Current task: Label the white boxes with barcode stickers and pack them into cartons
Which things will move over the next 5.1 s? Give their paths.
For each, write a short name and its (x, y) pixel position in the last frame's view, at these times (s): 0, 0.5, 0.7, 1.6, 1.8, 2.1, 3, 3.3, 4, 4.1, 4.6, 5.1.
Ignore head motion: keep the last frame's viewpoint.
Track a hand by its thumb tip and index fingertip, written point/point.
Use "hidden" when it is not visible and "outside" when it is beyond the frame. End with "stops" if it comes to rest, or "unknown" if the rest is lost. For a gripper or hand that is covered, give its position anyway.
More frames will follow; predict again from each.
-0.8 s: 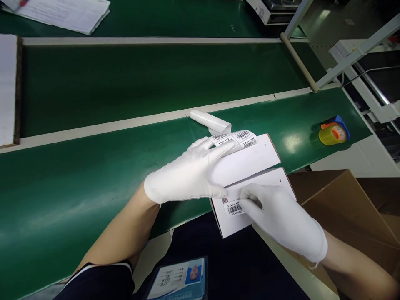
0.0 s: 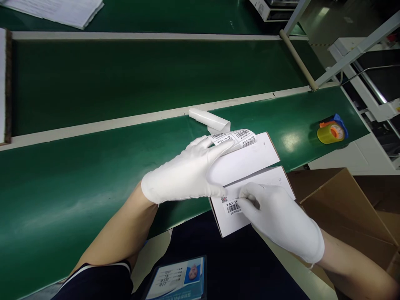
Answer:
curled strip of barcode labels: (224, 137) (224, 137) (225, 137) (231, 129) (233, 128) (225, 122) (203, 131) (197, 136) (197, 137) (197, 137) (195, 138) (192, 138)
barcode sticker: hidden hidden hidden hidden hidden (241, 122) (224, 163) (220, 167) stops
left hand: (235, 195)/(243, 140) (240, 200)/(250, 137) (239, 200)/(251, 139) unknown
right hand: (246, 198)/(251, 210) (247, 199)/(253, 210) (244, 200)/(251, 209) (267, 201)/(272, 169) (278, 148)/(278, 118) (254, 125)/(247, 118) (235, 154)/(237, 163) (232, 158)/(232, 166) (231, 159)/(230, 167) stops

